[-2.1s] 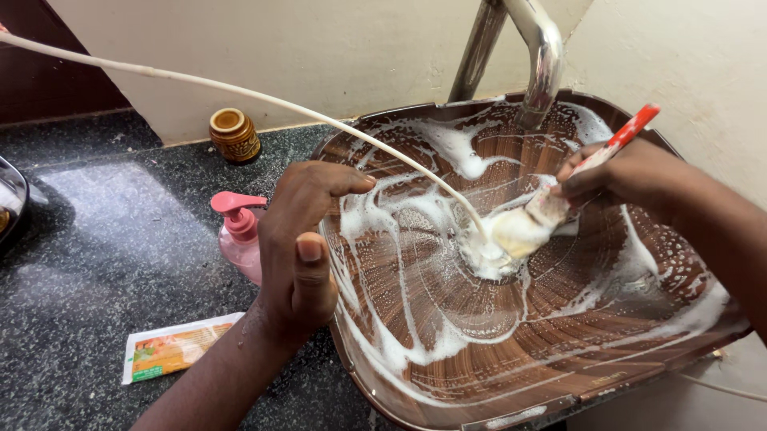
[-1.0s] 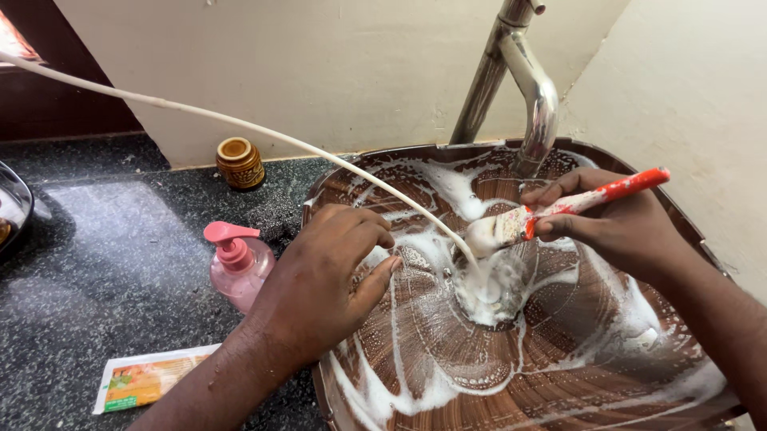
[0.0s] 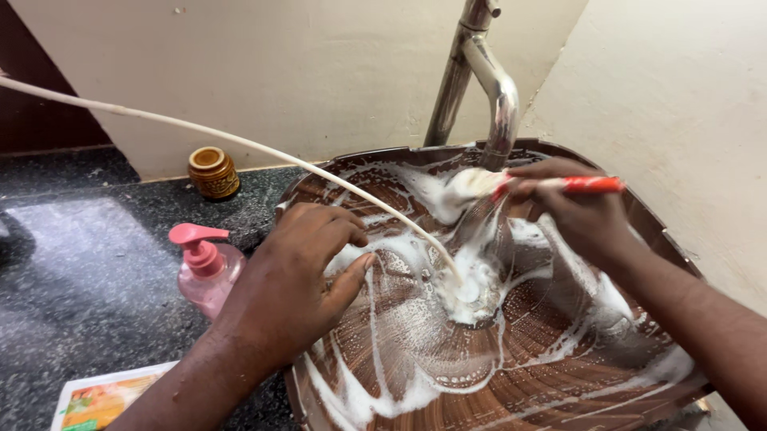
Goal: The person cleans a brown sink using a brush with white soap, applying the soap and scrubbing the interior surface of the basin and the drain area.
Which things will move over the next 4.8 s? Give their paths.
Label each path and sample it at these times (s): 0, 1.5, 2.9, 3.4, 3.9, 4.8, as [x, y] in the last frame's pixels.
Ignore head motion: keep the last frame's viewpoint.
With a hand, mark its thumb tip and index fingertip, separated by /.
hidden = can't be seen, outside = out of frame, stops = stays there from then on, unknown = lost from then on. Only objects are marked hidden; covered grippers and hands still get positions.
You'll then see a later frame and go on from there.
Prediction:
red-handled paintbrush: [530, 186] [457, 234] [508, 208] [528, 195] [520, 236] [574, 212]
left hand: [367, 264]/[356, 244] [373, 275]/[361, 253] [373, 278]/[362, 262] [371, 279]/[361, 263] stops
right hand: [525, 184]/[514, 183] [472, 249]/[441, 245] [504, 224]/[500, 214] [518, 214]/[522, 206] [517, 236]/[520, 236] [574, 224]/[567, 228]

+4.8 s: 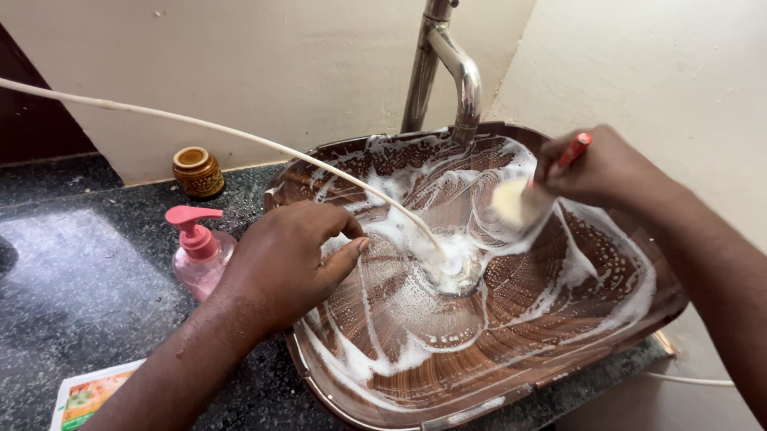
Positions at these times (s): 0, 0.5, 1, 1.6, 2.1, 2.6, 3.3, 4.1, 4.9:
red-handled paintbrush: [543, 178] [556, 222] [527, 274] [439, 304] [405, 269] [370, 230] [365, 207] [356, 219] [360, 227]
left hand: [362, 246]/[348, 240] [363, 248]/[351, 242] [360, 254]/[349, 245] [354, 225]/[345, 226] [348, 223]/[343, 225] [313, 224]/[344, 192] [290, 224]/[329, 173] [285, 225]/[331, 178] [295, 217]/[331, 178]
right hand: [543, 189]/[538, 194] [552, 243]/[557, 240] [523, 286]/[535, 290] [433, 321]/[448, 313] [398, 272]/[409, 269] [360, 241]/[367, 240] [355, 219]/[360, 210] [352, 237]/[354, 231] [361, 243]/[357, 230]

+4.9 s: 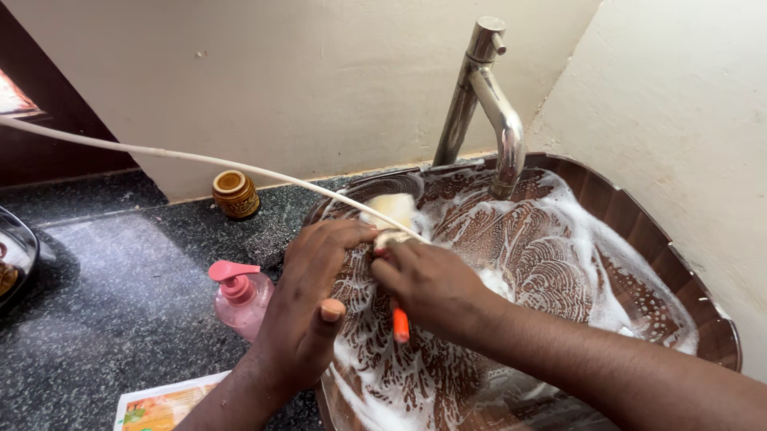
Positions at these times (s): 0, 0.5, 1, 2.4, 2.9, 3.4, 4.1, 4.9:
red-handled paintbrush: [392, 263] [407, 305] [406, 319] [637, 192] [546, 165] [601, 156] [533, 381] [391, 285]
left hand: [333, 302]/[367, 233] [334, 303]/[373, 236] [339, 306]/[373, 242] [343, 288]/[369, 239] [341, 283]/[375, 238] [344, 281]/[370, 237] [306, 301]/[364, 231] [272, 307]/[318, 219]
right hand: [392, 280]/[389, 267] [393, 332]/[410, 317] [393, 347]/[407, 333] [630, 203]/[634, 204] [536, 183]/[546, 180] [595, 169]/[597, 164] [532, 421]/[538, 419] [364, 306]/[373, 300]

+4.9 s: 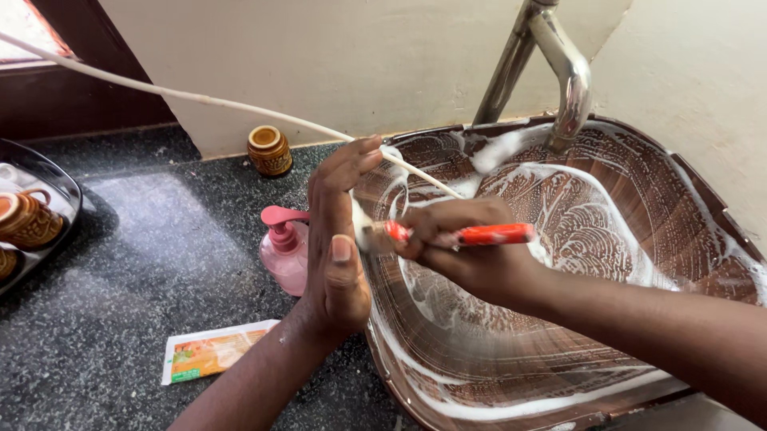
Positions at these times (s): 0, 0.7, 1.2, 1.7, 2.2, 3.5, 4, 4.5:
red-handled paintbrush: [434, 236] [732, 240] [620, 123] [520, 147] [438, 164] [576, 287] [445, 213] [455, 222]
left hand: [338, 239]/[370, 161] [351, 222]/[380, 170] [358, 224]/[389, 172] [356, 223]/[390, 171] [359, 225]/[391, 166] [363, 222]/[397, 174] [373, 217]/[408, 180] [405, 209]/[414, 190]
right hand: [406, 256]/[416, 251] [732, 280]/[729, 281] [604, 133]/[608, 131] [517, 155]/[518, 151] [438, 178]/[441, 170] [582, 310]/[577, 301] [434, 231]/[434, 226] [435, 238]/[437, 221]

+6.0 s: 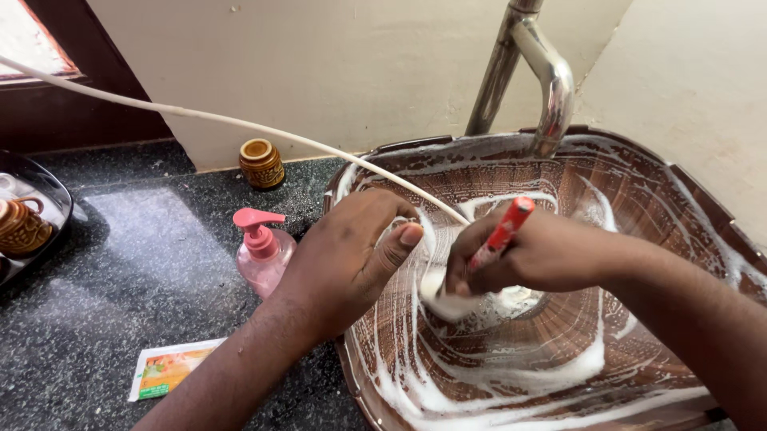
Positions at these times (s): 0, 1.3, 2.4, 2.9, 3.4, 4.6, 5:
red-handled paintbrush: [475, 261] [455, 247] [584, 241] [518, 226] [498, 246] [460, 294] [426, 232]
left hand: [414, 227]/[399, 225] [415, 231]/[404, 227] [421, 251]/[413, 239] [414, 256]/[409, 244] [408, 238]/[402, 234] [340, 202]/[396, 167] [335, 200]/[397, 168]
right hand: [460, 293]/[451, 288] [437, 256]/[446, 240] [573, 255]/[576, 251] [495, 246]/[489, 233] [487, 271]/[475, 262] [461, 305]/[443, 318] [412, 253]/[408, 230]

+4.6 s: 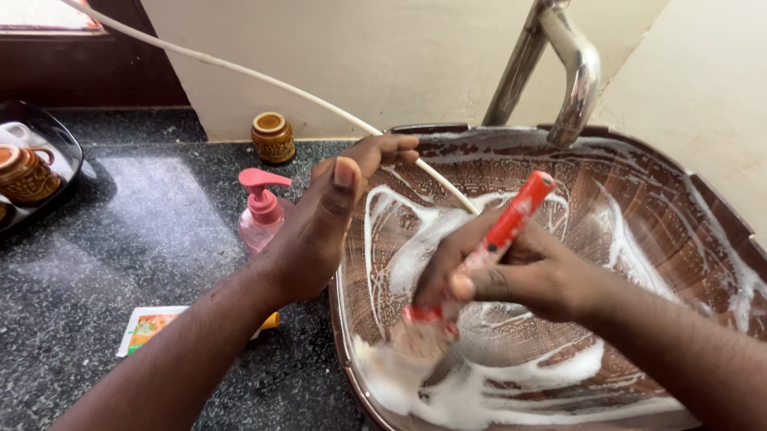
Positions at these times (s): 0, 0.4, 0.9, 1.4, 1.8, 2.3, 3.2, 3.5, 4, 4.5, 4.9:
red-handled paintbrush: [459, 279] [430, 217] [441, 229] [464, 264] [470, 229] [494, 207] [659, 215] [555, 195] [478, 213] [526, 189] [620, 175]
left hand: [342, 164]/[404, 145] [337, 160]/[405, 145] [337, 153]/[401, 142] [415, 213]/[405, 181] [420, 232]/[407, 198] [408, 233]/[404, 207] [402, 226]/[400, 211] [398, 225]/[396, 209] [391, 225]/[388, 215] [395, 222]/[389, 211] [402, 223]/[397, 208]
right hand: [460, 288]/[439, 303] [413, 237]/[411, 214] [418, 251]/[409, 250] [449, 289]/[440, 297] [442, 251]/[441, 249] [487, 235]/[468, 228] [652, 227]/[637, 216] [538, 210]/[521, 196] [471, 231]/[441, 217] [537, 203]/[502, 191] [651, 204]/[594, 187]

